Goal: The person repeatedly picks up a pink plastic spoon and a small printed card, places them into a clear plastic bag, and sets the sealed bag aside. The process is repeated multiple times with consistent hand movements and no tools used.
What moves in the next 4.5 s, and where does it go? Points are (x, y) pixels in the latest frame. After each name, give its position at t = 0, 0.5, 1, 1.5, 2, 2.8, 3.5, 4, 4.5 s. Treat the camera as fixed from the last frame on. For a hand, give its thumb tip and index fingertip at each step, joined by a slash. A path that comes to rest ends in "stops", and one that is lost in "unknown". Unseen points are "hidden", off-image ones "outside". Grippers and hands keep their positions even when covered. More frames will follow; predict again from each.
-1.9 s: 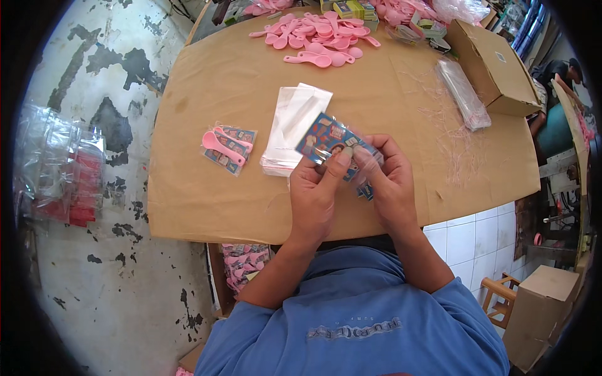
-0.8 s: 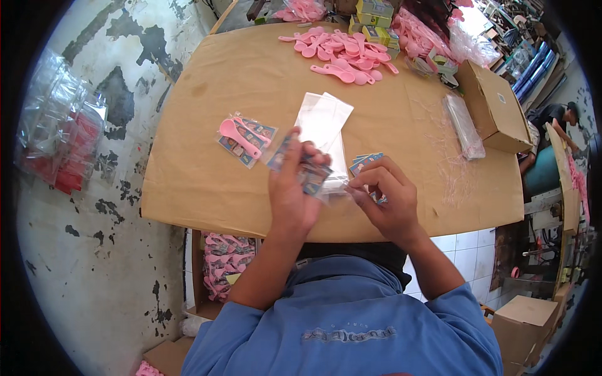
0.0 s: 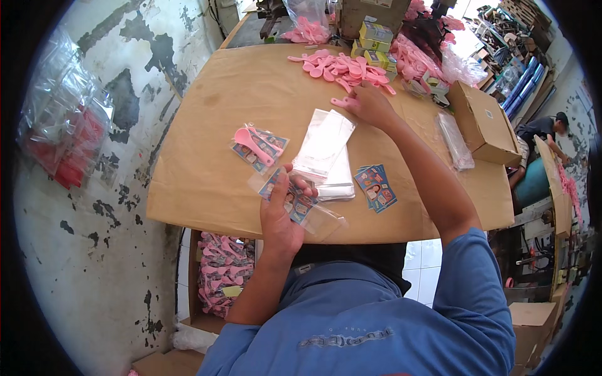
blue printed card: (288, 196) (291, 194) (288, 175) (307, 162) (346, 162) (348, 178) (357, 183) (355, 185) (378, 195)
clear plastic bag: (296, 200) (299, 199) (288, 176) (317, 166) (353, 168) (353, 186) (366, 202) (353, 177) (373, 190)
pink plastic spoon: hidden hidden (389, 151) (398, 167) (376, 183) (344, 167) (359, 175) (350, 211) hidden
pink plastic spoon: (346, 104) (362, 107) stops
left hand: (277, 176)/(288, 167) (281, 171)/(292, 162) (269, 151)/(277, 143) (282, 138)/(291, 129) (319, 139)/(331, 126) (334, 148)/(349, 139) (333, 150)/(351, 145) (361, 170)/(355, 145) (378, 192)/(370, 151)
right hand: (340, 104)/(346, 97) (379, 109)/(382, 99) (404, 139)/(404, 135) (422, 175)/(422, 173) (407, 197)/(404, 192) (373, 199)/(387, 179) (368, 190)/(363, 176) (379, 170)/(388, 144) (387, 158)/(392, 146)

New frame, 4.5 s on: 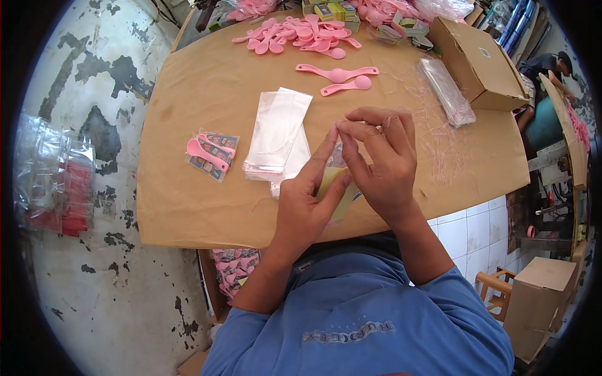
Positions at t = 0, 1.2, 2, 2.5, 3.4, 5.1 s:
blue printed card: (337, 193) (324, 175) (330, 173) (188, 160) (205, 154) (205, 154)
clear plastic bag: (337, 181) (324, 171) (330, 171) (188, 160) (204, 154) (204, 154)
left hand: (346, 180)/(327, 131) (310, 163)/(311, 147) (322, 181)/(310, 143) (187, 169)/(175, 152) (264, 161)/(264, 144) unknown
right hand: (348, 137)/(347, 124) (348, 151)/(342, 143) (345, 165)/(349, 144) (448, 91)/(451, 57) (455, 76)/(438, 60) (413, 130)/(406, 117)

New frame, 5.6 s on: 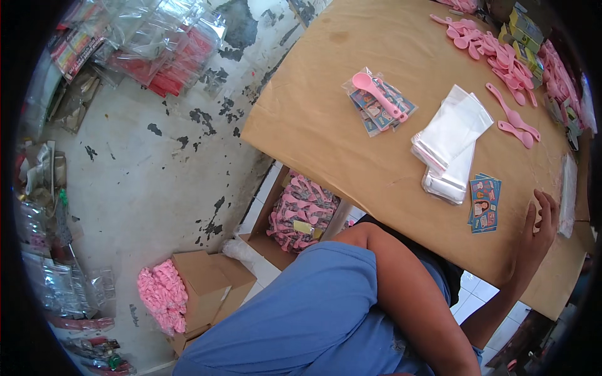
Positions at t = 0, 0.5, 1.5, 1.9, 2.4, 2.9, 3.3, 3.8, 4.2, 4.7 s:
blue printed card: (485, 204) (485, 204) (487, 199) (511, 187) (469, 173) (499, 181) (500, 180) (498, 176) (486, 171) (483, 164)
clear plastic bag: (447, 127) (447, 127) (447, 107) (436, 105) (400, 69) (454, 129) (463, 147) (459, 145) (457, 153) (473, 172)
right hand: (537, 207)/(539, 193) (537, 208)/(538, 197) (489, 207)/(499, 214) (513, 193)/(514, 193) (477, 180)/(476, 174) (502, 193)/(496, 187) (503, 196)/(499, 190) (501, 194)/(498, 186) (496, 189)/(494, 181) (490, 181)/(486, 176)

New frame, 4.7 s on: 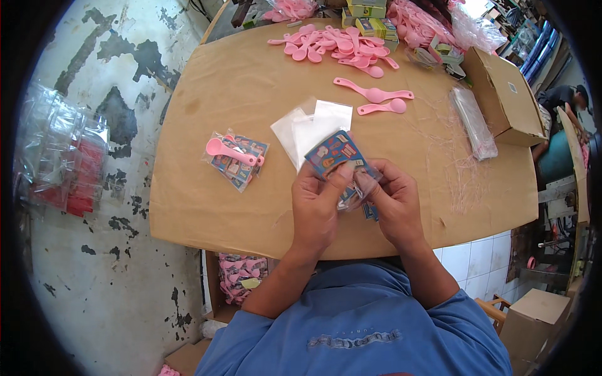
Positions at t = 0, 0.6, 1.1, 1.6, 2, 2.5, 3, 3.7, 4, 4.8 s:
pink plastic spoon: (383, 107) (383, 107) (383, 107) (403, 113) (375, 180) (321, 180) (309, 167) (384, 172) hidden hidden
blue printed card: (340, 167) (328, 172) (275, 173) (265, 174) (264, 169) (305, 171) (309, 172) (364, 186) (353, 204) (363, 212)
clear plastic bag: (344, 174) (339, 180) (286, 176) (278, 177) (278, 172) (314, 175) (320, 182) (364, 185) (355, 186) (367, 197)
left hand: (345, 165)/(335, 135) (338, 160)/(337, 128) (259, 149)/(268, 134) (247, 158)/(257, 140) (235, 158)/(249, 133) (270, 156)/(297, 130) (298, 149)/(313, 131) (319, 150)/(336, 130) (361, 176)/(361, 154) (373, 198)/(362, 155)
right hand: (361, 175)/(357, 171) (353, 187)/(365, 181) (382, 138)/(381, 125) (406, 115)/(399, 101) (413, 181)/(415, 174) (365, 204)/(368, 192) (362, 211)/(365, 192) (378, 195)/(376, 168) (372, 186)/(382, 144) (414, 143)/(419, 134)

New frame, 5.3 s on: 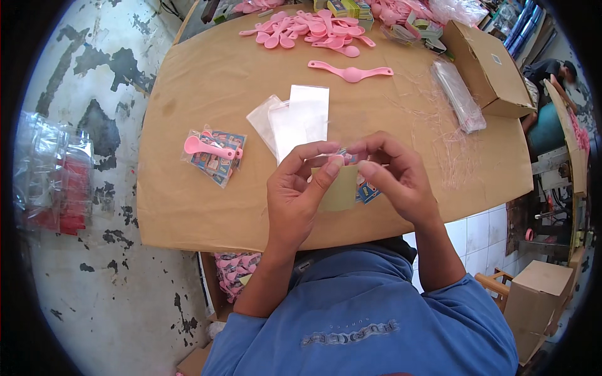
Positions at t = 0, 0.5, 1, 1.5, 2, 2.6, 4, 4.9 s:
pink plastic spoon: hidden (346, 163) (342, 174) (294, 151) (208, 153) stops
blue printed card: (336, 187) (348, 188) (343, 200) (298, 159) (209, 159) stops
clear plastic bag: (336, 181) (348, 184) (343, 196) (298, 158) (209, 158) stops
blue printed card: (356, 164) (356, 164) (356, 164) (356, 164) (364, 170) (396, 148) (310, 158) (339, 168)
clear plastic bag: (266, 120) (266, 120) (266, 120) (266, 120) (266, 120) (255, 123) (250, 136) (274, 154)
left hand: (336, 165)/(335, 145) (325, 171)/(330, 154) (328, 185)/(327, 174) (293, 176)/(285, 153) (246, 158)/(240, 158) (265, 152)/(263, 154) (244, 145)/(243, 134) (281, 143)/(278, 135)
right hand: (370, 159)/(361, 152) (368, 162)/(360, 153) (365, 185)/(356, 179) (361, 180)/(365, 147) (368, 181)/(387, 162) (394, 155)/(399, 149) (318, 162)/(321, 162) (343, 169)/(340, 166)

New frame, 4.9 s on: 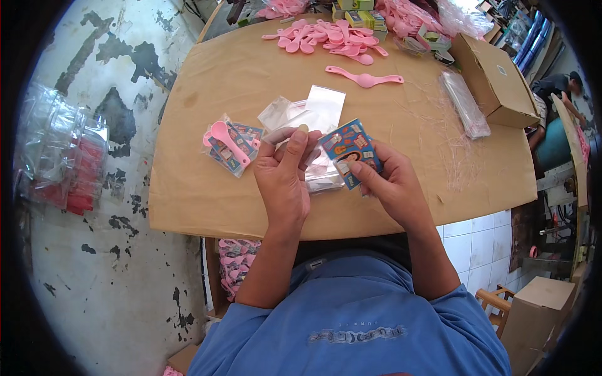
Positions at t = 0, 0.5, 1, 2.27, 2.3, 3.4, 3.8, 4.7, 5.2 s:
pink plastic spoon: (385, 80) (385, 80) (385, 80) (385, 80) (385, 80) (385, 80) (385, 80) (375, 67) (316, 169)
blue printed card: (351, 153) (357, 152) (358, 145) (352, 156) (352, 157) (326, 159) (311, 155) (253, 153) (258, 148)
clear plastic bag: (292, 143) (300, 142) (321, 144) (321, 148) (322, 148) (340, 166) (323, 165) (262, 157) (266, 152)
left hand: (298, 135)/(295, 128) (306, 134)/(305, 127) (322, 134)/(326, 124) (326, 138)/(333, 131) (328, 139)/(334, 132) (317, 135)/(300, 96) (308, 135)/(308, 109) (226, 139)/(243, 125) (228, 137)/(247, 116)
right hand: (353, 161)/(350, 160) (360, 164)/(356, 159) (360, 158)/(355, 154) (374, 165)/(373, 160) (374, 167)/(373, 161) (353, 165)/(357, 163) (342, 170)/(356, 162) (398, 88)/(394, 77) (349, 184)/(339, 172)

